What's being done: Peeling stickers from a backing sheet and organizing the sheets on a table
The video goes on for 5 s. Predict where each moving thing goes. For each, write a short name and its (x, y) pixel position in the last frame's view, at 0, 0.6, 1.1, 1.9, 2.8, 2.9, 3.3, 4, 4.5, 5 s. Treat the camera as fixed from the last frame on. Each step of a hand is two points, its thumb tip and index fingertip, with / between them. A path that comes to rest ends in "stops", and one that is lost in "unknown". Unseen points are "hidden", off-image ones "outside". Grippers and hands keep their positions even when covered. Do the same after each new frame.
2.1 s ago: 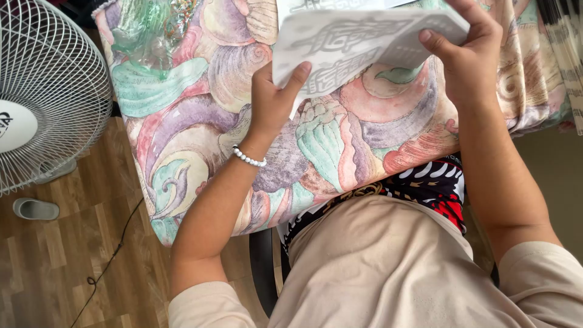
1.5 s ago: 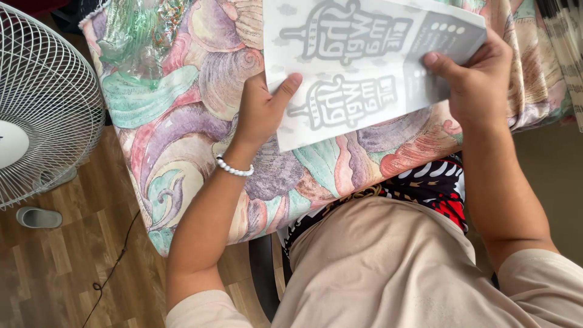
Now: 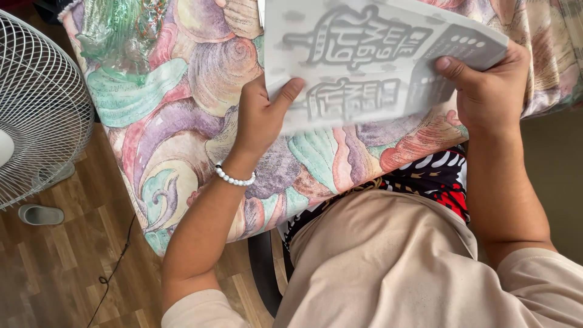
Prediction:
printed shawarma wrapper paper: (373, 62) (376, 55) (367, 51) (371, 102) (357, 122) (354, 123) (359, 124) stops
left hand: (301, 81)/(302, 73) (302, 83)/(302, 66) (295, 77)/(298, 64) (312, 144)/(313, 150) (282, 95)/(281, 86) (283, 95)/(281, 87) (283, 93)/(280, 92) (275, 93)/(281, 97) (275, 91)/(273, 101) (286, 95)/(286, 95)
right hand: (438, 64)/(451, 44) (444, 54)/(466, 21) (442, 44)/outside (380, 25)/(379, 35) (332, 65)/(329, 73) (333, 67)/(334, 75) (337, 69)/(338, 77) (337, 69)/(338, 76) (348, 77)/(332, 79) (358, 81)/(323, 84)

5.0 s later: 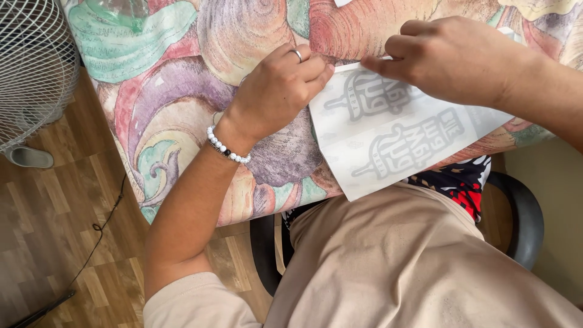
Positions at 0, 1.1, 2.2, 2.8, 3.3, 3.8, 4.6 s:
printed shawarma wrapper paper: (405, 120) (409, 121) (423, 111) (423, 113) (421, 115) (416, 115) (421, 126)
left hand: (325, 72)/(324, 72) (302, 81)/(297, 81) (341, 98)/(358, 63) (341, 92)/(384, 59) (351, 88)/(392, 55) (361, 94)/(390, 51) (364, 85)/(387, 56)
right hand: (412, 63)/(367, 61) (400, 56)/(343, 61) (487, 25)/(468, 21) (503, 42)/(439, 48) (511, 40)/(439, 46) (474, 41)/(461, 33) (414, 63)/(414, 66)

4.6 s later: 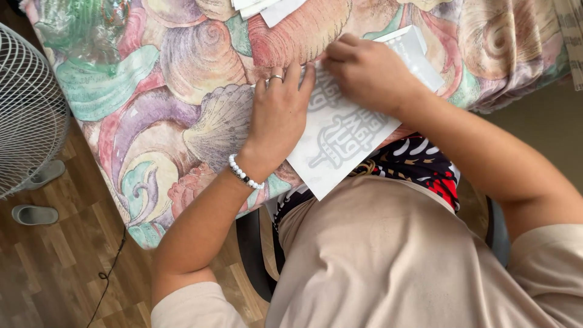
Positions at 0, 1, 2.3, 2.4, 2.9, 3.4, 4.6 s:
printed shawarma wrapper paper: (355, 117) (367, 34) (345, 89) (342, 64) (368, 86) (368, 88) (365, 89)
left hand: (298, 90)/(310, 63) (312, 48)/(313, 35) (271, 83)/(275, 79) (268, 83)/(272, 80) (302, 134)/(303, 125) (298, 139)/(304, 132) (300, 138)/(304, 133)
right hand: (337, 66)/(339, 69) (441, 30)/outside unknown

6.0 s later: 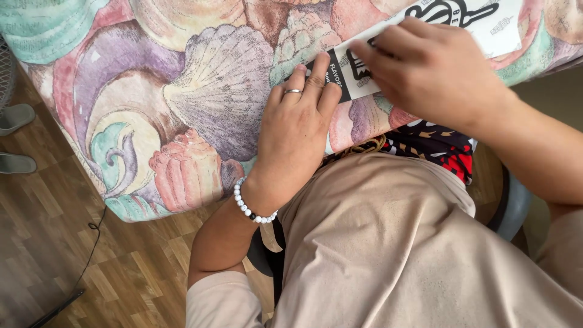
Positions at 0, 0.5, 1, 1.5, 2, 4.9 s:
printed shawarma wrapper paper: (419, 36) (375, 51) (392, 44) (409, 49) (403, 50) outside
left hand: (329, 103)/(330, 95) (331, 102)/(330, 95) (327, 112)/(371, 75) (326, 99)/(364, 79) (328, 97)/(352, 85) outside
right hand: (367, 61)/(369, 55) (377, 30)/(412, 49) (464, 23)/(462, 31) (472, 54)/(459, 62) (462, 62)/(455, 64) unknown

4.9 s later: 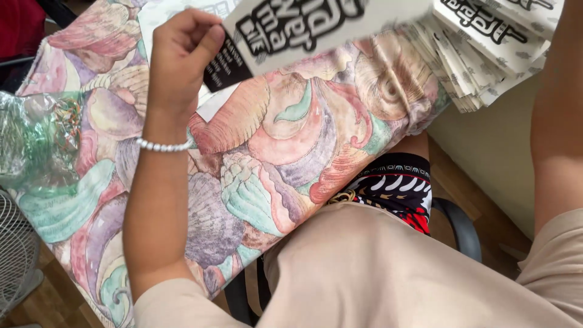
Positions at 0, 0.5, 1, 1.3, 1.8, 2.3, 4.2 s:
printed shawarma wrapper paper: (305, 23) outside outside outside hidden hidden hidden
printed shawarma wrapper paper: hidden (200, 36) (200, 36) (200, 36) (206, 50) (193, 73) hidden
small white jar: hidden (185, 50) (185, 50) (185, 50) (185, 50) hidden (144, 68)

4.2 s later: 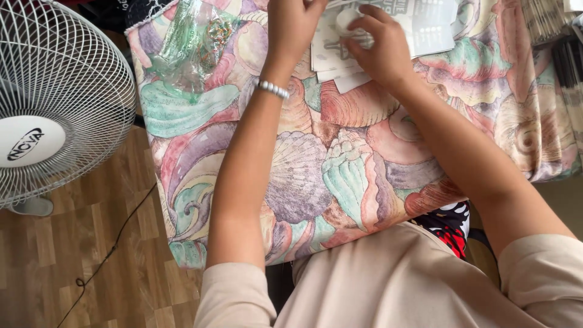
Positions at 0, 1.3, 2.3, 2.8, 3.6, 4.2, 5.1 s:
printed shawarma wrapper paper: hidden (419, 98) (419, 117) (417, 114) (411, 130) (408, 108) (417, 113)
small white jar: (349, 22) (367, 44) (367, 44) hidden hidden hidden hidden
right hand: (351, 41)/(353, 27) (467, 98)/(493, 77) (458, 121)/(494, 82) (453, 125)/(480, 88) (457, 125)/(475, 96) (454, 126)/(465, 113) (461, 123)/(493, 92)

